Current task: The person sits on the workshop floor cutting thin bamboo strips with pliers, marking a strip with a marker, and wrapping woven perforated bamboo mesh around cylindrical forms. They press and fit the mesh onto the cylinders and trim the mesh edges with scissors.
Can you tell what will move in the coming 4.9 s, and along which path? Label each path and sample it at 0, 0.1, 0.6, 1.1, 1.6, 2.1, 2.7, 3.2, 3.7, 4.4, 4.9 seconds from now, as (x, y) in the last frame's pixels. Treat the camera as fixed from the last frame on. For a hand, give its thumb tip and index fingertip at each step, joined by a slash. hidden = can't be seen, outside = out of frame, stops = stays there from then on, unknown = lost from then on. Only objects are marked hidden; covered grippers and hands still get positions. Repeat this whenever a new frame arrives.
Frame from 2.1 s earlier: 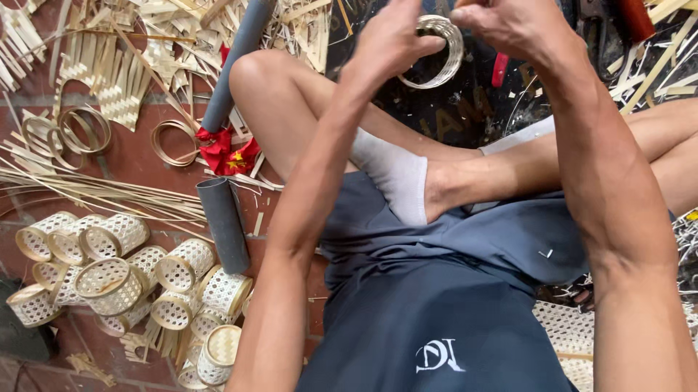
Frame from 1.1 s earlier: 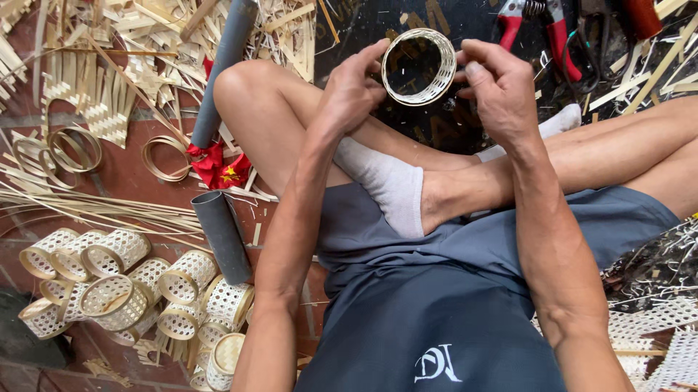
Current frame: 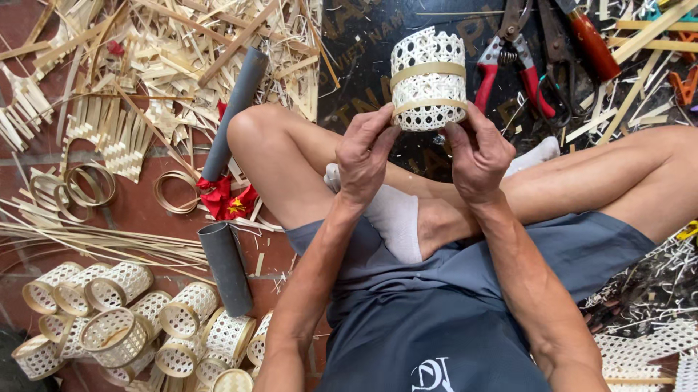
woven mesh cylinder with bamboo bands: (429, 81) (429, 82) (418, 96) (415, 95) (422, 91) outside (455, 61) (472, 24) hidden hidden hidden
left hand: (395, 128)/(389, 105) (395, 130)/(390, 106) (376, 103)/(375, 75) (394, 124)/(392, 69) (396, 121)/(400, 68) (389, 96)/(378, 67) (406, 70)/(407, 55) (397, 53)/(400, 40) (385, 73)/(389, 67) (296, 142)/(291, 119) (314, 158)/(305, 138)
right hand: (450, 122)/(462, 101) (454, 122)/(463, 102) (465, 91)/(463, 73) (450, 97)/(446, 71) (438, 95)/(450, 68) outside (486, 38)/(485, 36) outside unknown

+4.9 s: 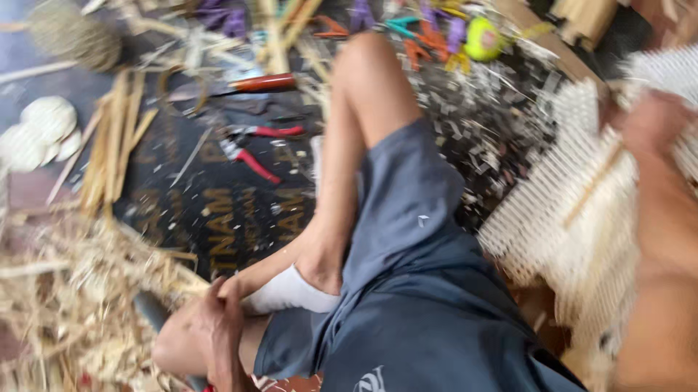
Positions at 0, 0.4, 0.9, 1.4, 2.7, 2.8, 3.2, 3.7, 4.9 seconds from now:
white perforated mesh strip: hidden hidden (143, 242) (115, 247) (162, 265) (163, 262) (156, 267) (136, 284) (150, 288)
dark metal scissors: (256, 107) (256, 107) (256, 107) (245, 111) (210, 174) (206, 178) (188, 191) (208, 170) (202, 189)
left hand: (230, 286)/(217, 281) (272, 185)/(317, 188) (202, 214)/(198, 194) (143, 206)/(146, 185) (184, 209)/(177, 195) (183, 211)/(175, 198) (176, 219)/(171, 207) (161, 240)/(152, 230) (177, 231)/(162, 225)

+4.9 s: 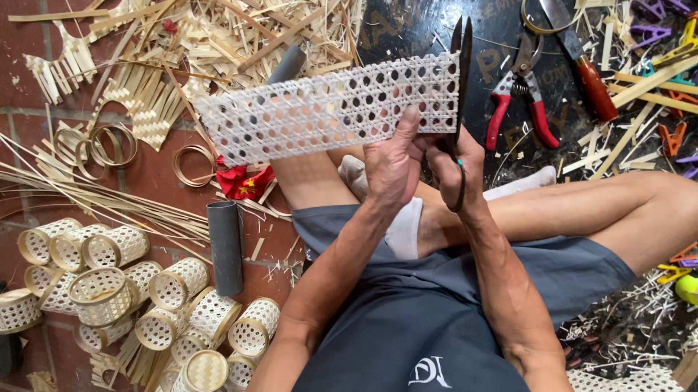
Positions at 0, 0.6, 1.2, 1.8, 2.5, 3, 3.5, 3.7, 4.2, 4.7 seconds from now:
white perforated mesh strip: (329, 109) (344, 104) (390, 172) (402, 168) (376, 174) (369, 162) (374, 158) (371, 159) (373, 163) (367, 166)
dark metal scissors: (458, 118) (445, 99) (437, 107) stops
yellowish bamboo ring: (551, 10) (551, 10) (551, 10) hidden hidden (544, 35) (415, 132) (379, 150) (377, 154) (366, 161)
left hand: (407, 114)/(401, 90) (375, 123)/(378, 97) (345, 122)/(348, 92) (389, 208)/(400, 183) (374, 185)/(370, 136) (377, 190)/(355, 126) (386, 195)/(355, 127) (391, 191)/(353, 126) (393, 190)/(352, 134) (385, 193)/(344, 139)
right hand: (435, 150)/(428, 130) (441, 134)/(464, 96) (445, 243)/(437, 238) (434, 147)/(415, 157) (383, 180)/(374, 169) (522, 105)/(522, 101) (448, 123)/(441, 113) (419, 131)/(416, 123) (409, 149)/(403, 137) (394, 152)/(386, 145)

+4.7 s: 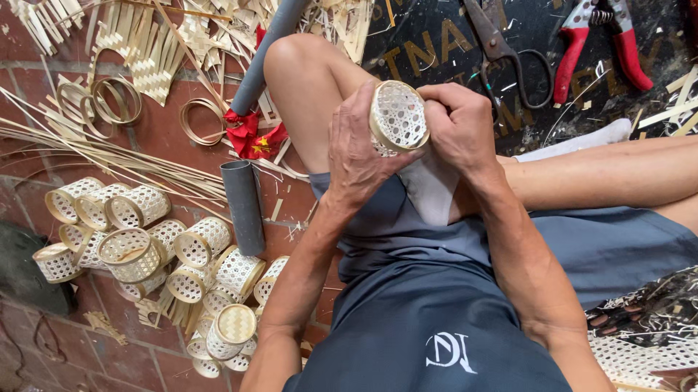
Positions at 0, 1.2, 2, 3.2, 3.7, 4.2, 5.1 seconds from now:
white perforated mesh strip: (397, 118) (433, 75) (460, 58) (453, 102) (515, 71) (433, 103) (443, 99)
yellowish bamboo ring: (399, 115) (409, 71) (474, 48) (461, 99) (549, 72) (439, 100) (467, 91)
tan bamboo ring: (203, 121) (203, 121) (196, 105) (392, 114) (378, 99) (382, 96) (388, 103)
left hand: (418, 150)/(370, 83) (393, 114)/(353, 37) (203, 101)/(209, 115) (380, 129)/(389, 126) (334, 120)/(348, 117) (357, 78)/(359, 68) (395, 151)/(391, 143)
right hand: (432, 99)/(422, 90) (460, 83)/(461, 90) (504, 76)/(498, 85) (476, 124)/(479, 130) (557, 111)/(543, 113) (458, 124)/(456, 116) (483, 109)/(479, 119)

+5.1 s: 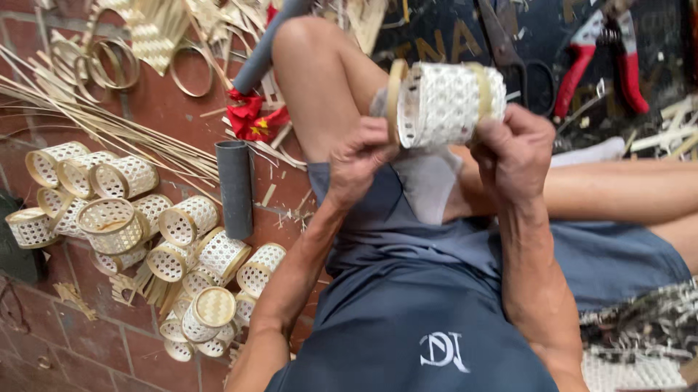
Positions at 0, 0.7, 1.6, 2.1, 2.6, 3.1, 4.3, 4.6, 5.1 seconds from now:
white perforated mesh strip: (450, 105) (432, 94) (538, 130) (490, 188) (486, 175) (477, 191) (453, 177) (446, 165) (470, 171)
yellowish bamboo ring: (482, 96) (451, 85) (561, 113) (505, 164) (497, 141) (486, 156) (465, 154) (454, 137) (481, 144)
tan bamboo ring: (395, 102) (394, 98) (490, 151) (487, 204) (493, 189) (483, 200) (456, 197) (449, 190) (474, 202)
left hand: (397, 151)/(395, 143) (397, 147)/(380, 107) (463, 108)/(469, 93) (450, 251)/(502, 124) (452, 228)/(484, 93) (454, 255)/(497, 109) (434, 250)/(426, 149) (415, 246)/(406, 143) (451, 222)/(455, 140)
right hand: (488, 119)/(484, 128) (457, 106)/(454, 117) (570, 154)/(574, 134) (555, 190)/(536, 161) (504, 237)/(579, 94) (487, 254)/(534, 123) (479, 240)/(522, 170) (486, 227)/(523, 165) (476, 229)/(552, 102)

